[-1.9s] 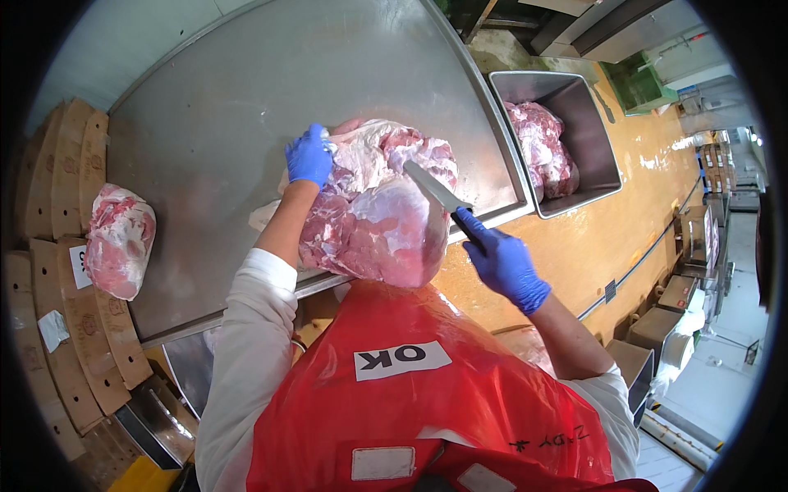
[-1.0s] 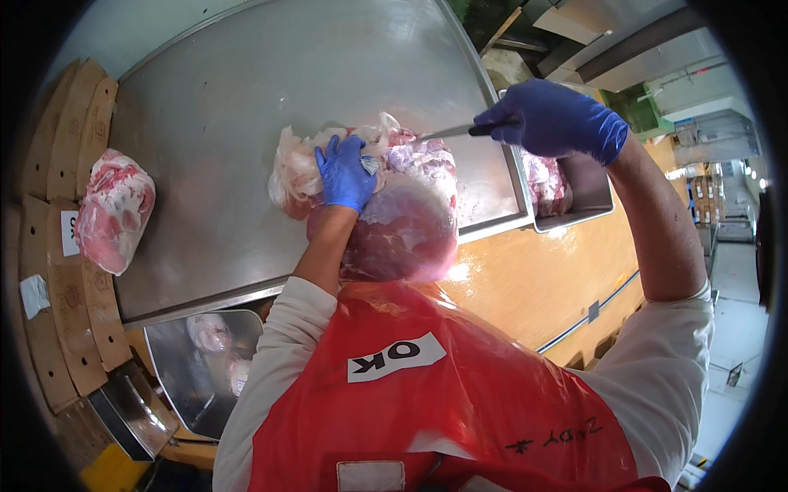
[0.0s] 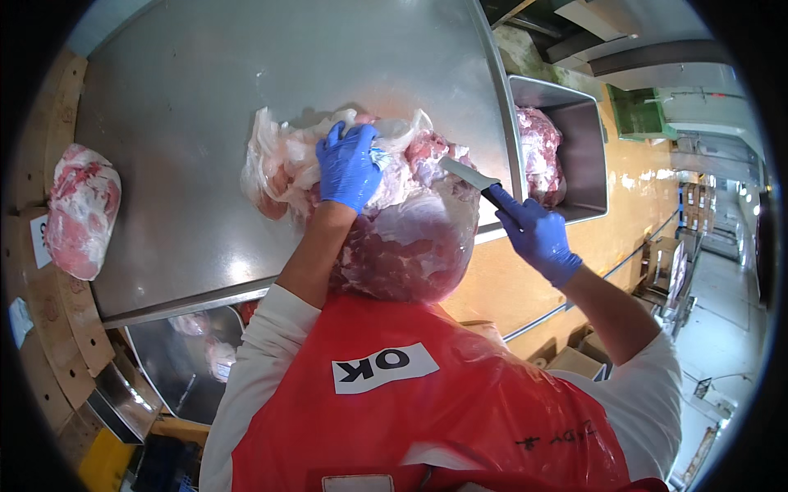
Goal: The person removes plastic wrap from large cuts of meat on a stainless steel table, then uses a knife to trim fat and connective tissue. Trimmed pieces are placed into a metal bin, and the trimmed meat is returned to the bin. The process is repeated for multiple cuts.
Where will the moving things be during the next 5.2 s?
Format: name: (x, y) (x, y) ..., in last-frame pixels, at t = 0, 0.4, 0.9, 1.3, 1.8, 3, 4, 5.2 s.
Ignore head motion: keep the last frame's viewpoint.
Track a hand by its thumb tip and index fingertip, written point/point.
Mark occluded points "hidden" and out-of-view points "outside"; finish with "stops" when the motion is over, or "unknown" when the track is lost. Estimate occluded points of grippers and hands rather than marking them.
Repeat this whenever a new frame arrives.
black-handled knife: (483, 184) (479, 193) (462, 196) (458, 193) (492, 212) hidden (470, 178) (470, 178)
large red cut of meat: (404, 219) (392, 218) (378, 214) (376, 209) (376, 204) (408, 204) (383, 130) (418, 151)
crumpled pink-stained plastic wrap: (293, 160) (293, 155) (287, 150) (290, 144) (289, 146) (286, 199) (307, 229) (325, 239)
left hand: (376, 151)/(374, 132) (356, 141)/(360, 122) (336, 139)/(335, 124) (331, 137)/(324, 126) (327, 141)/(317, 129) (247, 146)/(245, 149) (261, 195)/(270, 191) (372, 212)/(383, 203)
right hand: (503, 215)/(495, 187) (486, 224)/(487, 197) (461, 225)/(469, 202) (459, 216)/(469, 194) (495, 235)/(508, 215) (381, 123)/(376, 135) (318, 181)/(316, 179) (367, 271)/(364, 269)

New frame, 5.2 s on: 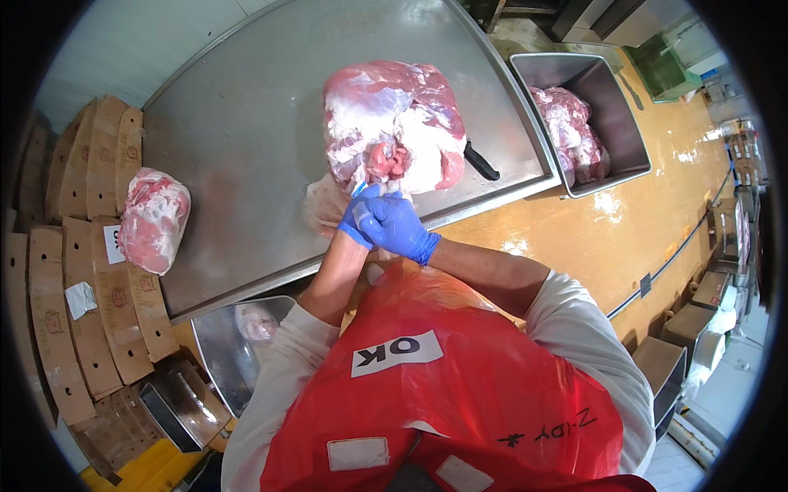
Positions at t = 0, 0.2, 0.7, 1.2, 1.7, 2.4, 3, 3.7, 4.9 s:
large red cut of meat: (394, 127) (400, 133) (405, 139) (405, 143) (399, 140) (395, 134) (397, 131) (398, 132) (394, 124)
crumpled pink-stained plastic wrap: (335, 204) (333, 201) (331, 199) (326, 189) (325, 176) (343, 196) (343, 192) (289, 177) (294, 205)
left hand: (378, 186)/(386, 178) (375, 185)/(382, 177) (363, 191)/(370, 191) (354, 178)/(360, 177) (343, 170)/(348, 170) (340, 184)/(348, 183) (341, 165)/(347, 155) (250, 164)/(258, 158) (264, 218)/(245, 214)
right hand: (360, 217)/(361, 219) (355, 221)/(357, 221) (348, 232)/(350, 230) (338, 217)/(342, 218) (326, 215)/(330, 211) (353, 178)/(342, 163) (353, 165)/(347, 156) (344, 120)/(347, 114) (407, 142)/(399, 125)

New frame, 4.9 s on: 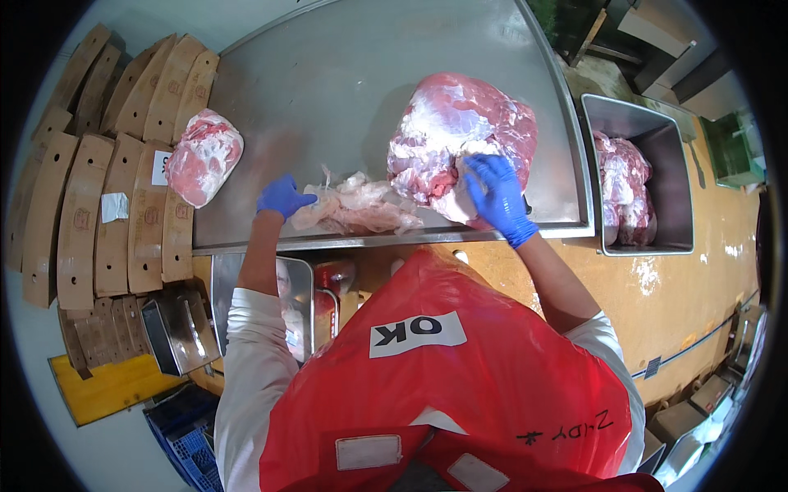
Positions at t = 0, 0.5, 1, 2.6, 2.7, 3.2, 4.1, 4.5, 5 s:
large red cut of meat: (462, 145) (446, 156) (450, 172) (645, 209) stops
crumpled pink-stained plastic wrap: (355, 205) (355, 205) (355, 205) (355, 205) (355, 205) (355, 205) (333, 204) (229, 306) outside
left hand: (311, 200)/(293, 190) (366, 179)/(381, 187) (386, 165)/(411, 163) (611, 187)/(615, 182) (548, 189)/(551, 185) (349, 285)/(346, 276) (321, 331)/(315, 327) (288, 326)/(282, 322) outside
right hand: (471, 180)/(469, 161) (512, 111)/(522, 106) (525, 109)/(507, 109) (668, 303)/(661, 305) (581, 352)/(574, 358) (584, 181)/(590, 178) (324, 192)/(317, 179) (222, 288)/(214, 284) outside

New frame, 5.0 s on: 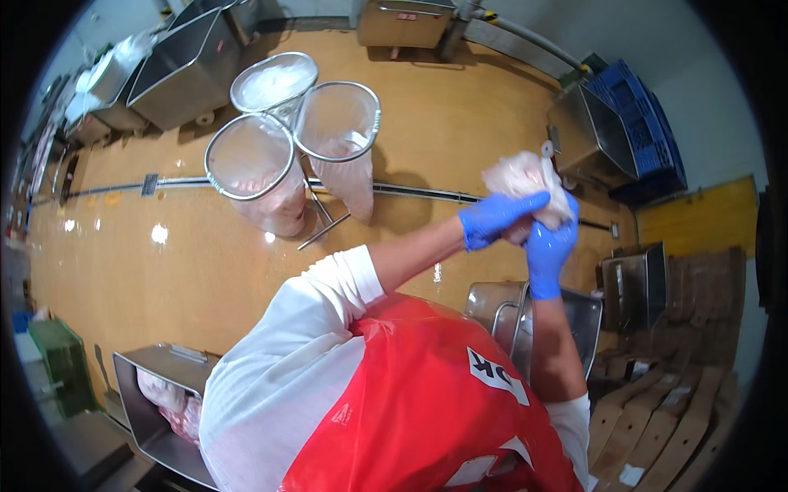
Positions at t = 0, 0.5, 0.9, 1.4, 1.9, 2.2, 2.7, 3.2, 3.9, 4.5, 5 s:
crumpled pink-stained plastic wrap: (527, 187) (350, 42) hidden hidden hidden hidden hidden hidden hidden hidden hidden
plastic-wrapped cut of meat with blue label: (520, 318) (520, 318) (520, 318) (520, 318) (520, 318) (520, 318) (520, 318) (518, 321) (507, 323) (556, 347) (566, 457)
left hand: (542, 195)/(552, 191) (358, 34)/(372, 46) (391, 159)/(384, 146) (482, 278)/(480, 265) (521, 308)/(519, 298) (511, 298)/(505, 284) (501, 277)/(490, 279) (511, 280)/(502, 289) (514, 284)/(504, 293) (567, 299)/(559, 307) (600, 429)/(595, 431)
right hand: (538, 206)/(553, 187) (468, 151)/(485, 115) (490, 365)/(496, 362) (444, 419)/(444, 420) (490, 414)/(490, 413) (510, 385)/(517, 390) (528, 340)/(527, 346) (529, 341)/(519, 342) (499, 355)/(492, 346) (542, 372)/(534, 367) outside/(507, 489)

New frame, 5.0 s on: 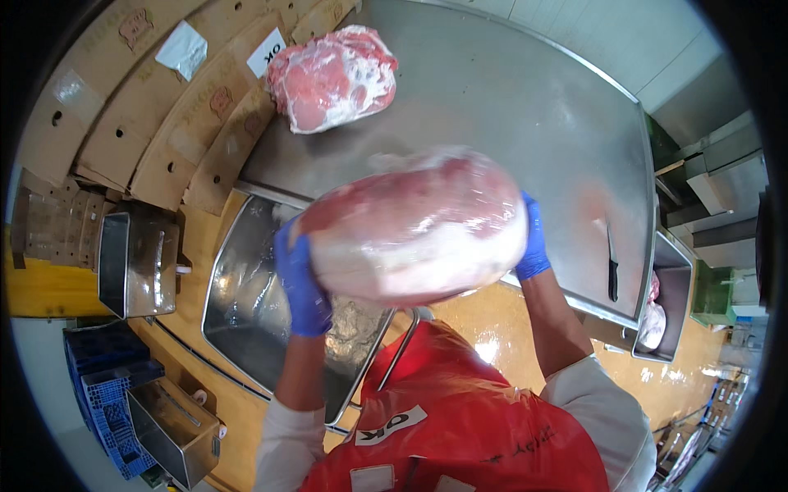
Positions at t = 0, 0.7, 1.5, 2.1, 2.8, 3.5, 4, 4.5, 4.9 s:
plastic-wrapped cut of meat with blue label: (410, 229) (546, 223) (535, 223) (536, 224) (552, 230) (553, 237) (533, 224) stops
left hand: (299, 236)/(302, 216) (502, 230)/(487, 191) (436, 232)/(423, 235) (421, 167)/(406, 156) (541, 296)/(550, 290) (483, 264)/(475, 241) (486, 281)/(478, 269) (484, 264)/(481, 251) (481, 247)/(485, 236)
right hand: (520, 196)/(500, 187) (577, 221)/(596, 207) (614, 235)/(611, 232) (592, 276)/(595, 268) (570, 257)/(565, 257) (555, 280)/(552, 289) (564, 266)/(568, 251) (595, 216)/(578, 208) (588, 235)/(574, 226)

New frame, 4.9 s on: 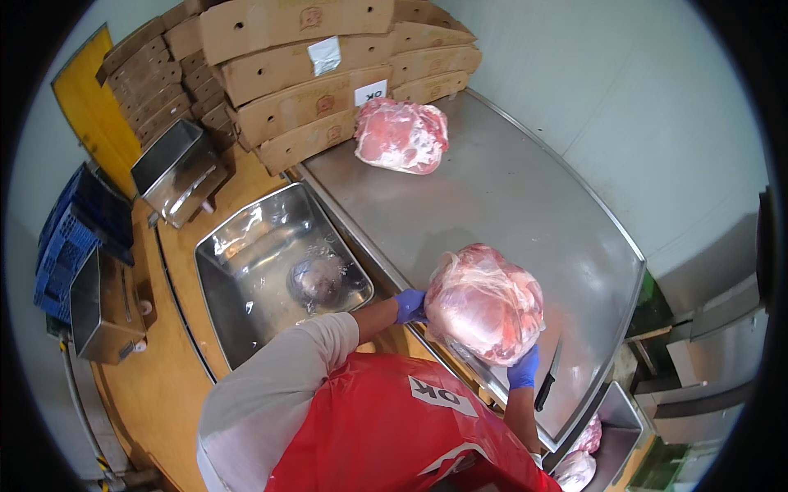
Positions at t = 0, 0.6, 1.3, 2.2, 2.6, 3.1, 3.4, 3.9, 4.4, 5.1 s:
plastic-wrapped cut of meat with blue label: (484, 304) (483, 305) (474, 311) (487, 312) (479, 321) (524, 289) (530, 291) (529, 286) (527, 285) (524, 294)
left hand: (436, 303)/(444, 299) (433, 314)/(440, 312) (427, 335)/(420, 338) (448, 335)/(447, 333) (443, 315)/(440, 315) (416, 299)/(417, 305) (393, 280)/(396, 281) (456, 279)/(452, 266) (483, 303)/(485, 308) (474, 322)/(474, 319)
right hand: (534, 339)/(525, 328) (528, 334)/(523, 319) (504, 361)/(500, 352) (510, 367)/(510, 361) (517, 378)/(518, 382) (508, 357)/(506, 362) (489, 390)/(489, 388) (535, 319)/(555, 313) (559, 291)/(558, 291) (541, 339)/(531, 333)

